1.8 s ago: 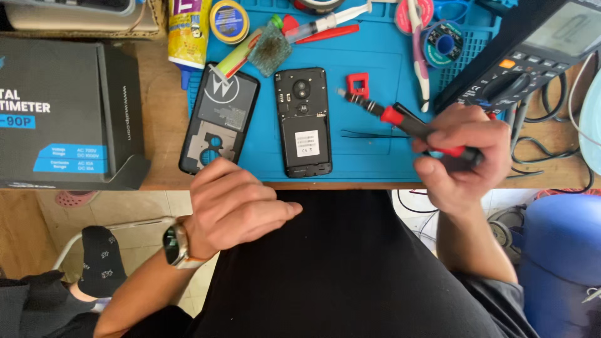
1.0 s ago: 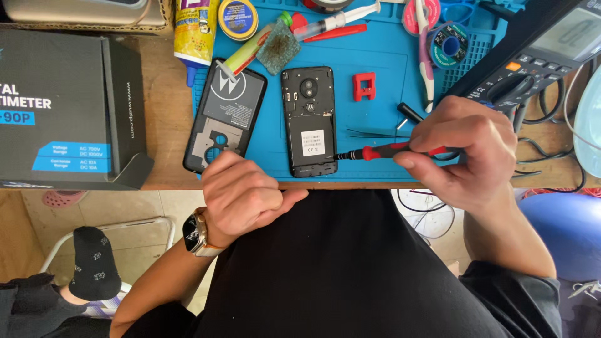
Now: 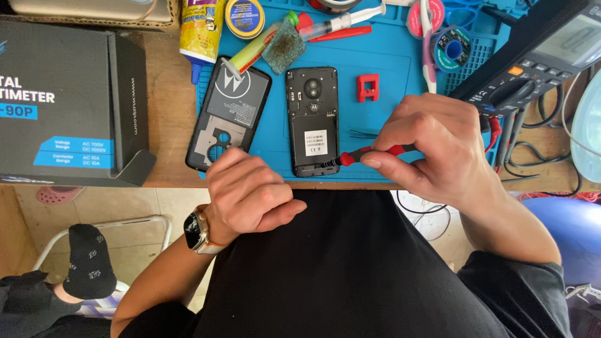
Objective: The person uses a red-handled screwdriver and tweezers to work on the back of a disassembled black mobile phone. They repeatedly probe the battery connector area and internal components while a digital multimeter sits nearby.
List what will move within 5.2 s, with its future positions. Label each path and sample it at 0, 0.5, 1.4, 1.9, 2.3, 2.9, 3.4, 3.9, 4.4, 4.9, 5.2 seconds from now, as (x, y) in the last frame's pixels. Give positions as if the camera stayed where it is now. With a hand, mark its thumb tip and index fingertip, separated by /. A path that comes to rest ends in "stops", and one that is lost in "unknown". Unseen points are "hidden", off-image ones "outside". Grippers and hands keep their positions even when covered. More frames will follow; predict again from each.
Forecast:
red and black screwdriver: (374, 153) (343, 181) (344, 198) (347, 199) (349, 200) (357, 194) hidden hidden hidden (351, 194) hidden
black curved tweezers: (374, 135) (374, 135) (374, 135) (375, 140) (377, 144) (379, 151) (387, 145) (389, 154) (393, 151) stops
left hand: (303, 203)/(285, 193) (300, 219)/(301, 211) (344, 202)/(355, 207) (355, 231)/(380, 210) (342, 207)/(332, 202) (357, 203)/(340, 197) (334, 178)/(338, 185) (334, 197)/(361, 205) (347, 210)/(361, 208) (333, 198)/(345, 190) (355, 230)/(374, 218)
right hand: (366, 156)/(383, 143) (325, 189)/(332, 171) (414, 156)/(439, 135) (401, 146)/(405, 131) (385, 139)/(403, 139) (383, 156)/(396, 148) (396, 145)/(397, 138) (385, 161)/(393, 152) (389, 159)/(394, 154) (391, 155)/(392, 150) (391, 150)/(394, 146)

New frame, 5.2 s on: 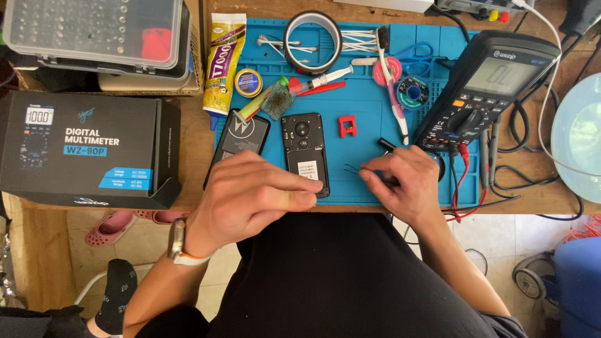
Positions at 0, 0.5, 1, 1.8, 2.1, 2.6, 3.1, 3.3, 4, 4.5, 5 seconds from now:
left hand: (298, 208)/(316, 204) (312, 200)/(310, 192) (317, 219)/(320, 214) (319, 208)/(316, 201) (307, 200)/(319, 194) (310, 196)/(318, 189) (312, 190)/(302, 180) (303, 182)/(310, 176) (303, 191)/(308, 189) (312, 198)/(320, 197) (306, 202)/(306, 192)

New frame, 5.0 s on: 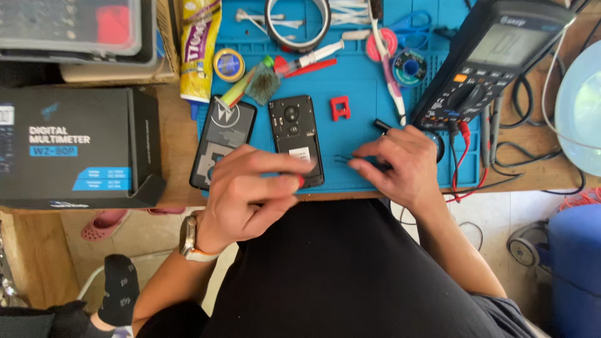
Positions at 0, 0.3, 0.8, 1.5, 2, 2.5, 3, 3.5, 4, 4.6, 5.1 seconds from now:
red and black screwdriver: (300, 181) (295, 176) (301, 177) (300, 177) (307, 184) (297, 181) (288, 178) (289, 180) (299, 194) (296, 183) (297, 185)
left hand: (297, 197)/(296, 187) (303, 187)/(292, 179) (309, 189)/(303, 184) (305, 187)/(302, 184) (304, 192)/(315, 198) (306, 193)/(300, 190) (297, 182)/(288, 183) (297, 182)/(290, 186) (304, 200)/(303, 206) (292, 190)/(294, 187) (298, 196)/(311, 203)

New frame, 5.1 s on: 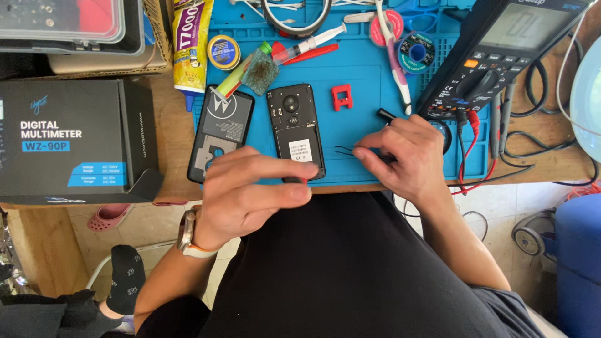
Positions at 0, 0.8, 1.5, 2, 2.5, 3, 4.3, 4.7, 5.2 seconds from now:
red and black screwdriver: (295, 182) (294, 184) (286, 178) (274, 174) stops
left hand: (296, 193)/(309, 201) (301, 190)/(298, 194) (295, 183)/(280, 190) (290, 178)/(268, 185) (290, 178)/(269, 180) (289, 179)/(270, 182) (289, 178)/(271, 183) (292, 179)/(269, 184) (292, 179)/(268, 187)

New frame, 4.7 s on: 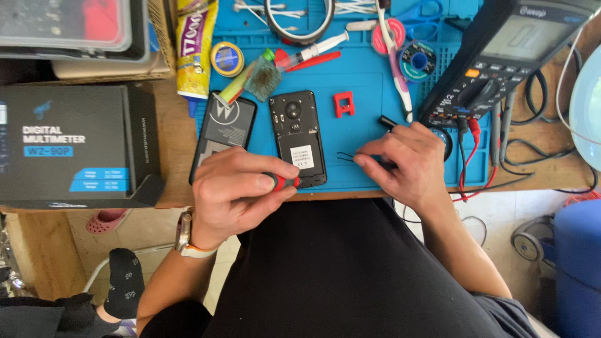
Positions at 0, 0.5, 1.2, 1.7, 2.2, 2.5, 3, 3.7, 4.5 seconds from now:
red and black screwdriver: (279, 182) (279, 183) (287, 186) (295, 183) (295, 188) (295, 191) (295, 196) (294, 200) (304, 199)
left hand: (295, 186)/(273, 192) (295, 186)/(272, 194) (301, 191)/(282, 197) (310, 207)/(293, 194) (302, 192)/(316, 187) (305, 196)/(315, 195) (307, 202)/(304, 190) (284, 201)/(293, 185) (298, 196)/(300, 193)

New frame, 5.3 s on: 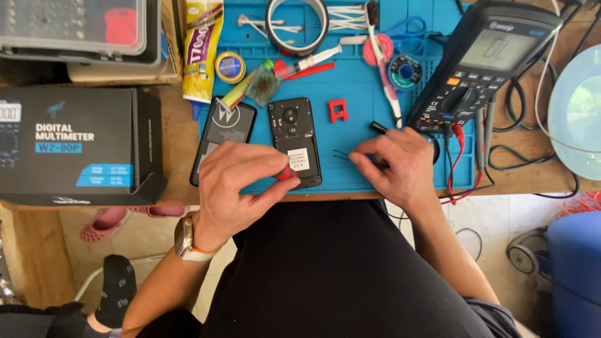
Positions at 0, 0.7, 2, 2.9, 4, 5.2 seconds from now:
red and black screwdriver: (284, 173) (280, 174) (274, 173) (273, 171) (264, 169) (260, 168)
black curved tweezers: (372, 159) (368, 158) (357, 164) (351, 179) (332, 178) (344, 176)
left hand: (295, 177)/(286, 158) (292, 178)/(278, 158) (286, 182)/(269, 166) (283, 180)/(263, 164) (276, 180)/(257, 162) (276, 177)/(252, 155)
right hand: (351, 156)/(357, 154) (348, 153)/(356, 152) (338, 164)/(340, 156) (329, 180)/(336, 173) (317, 182)/(318, 175) (323, 179)/(323, 170)

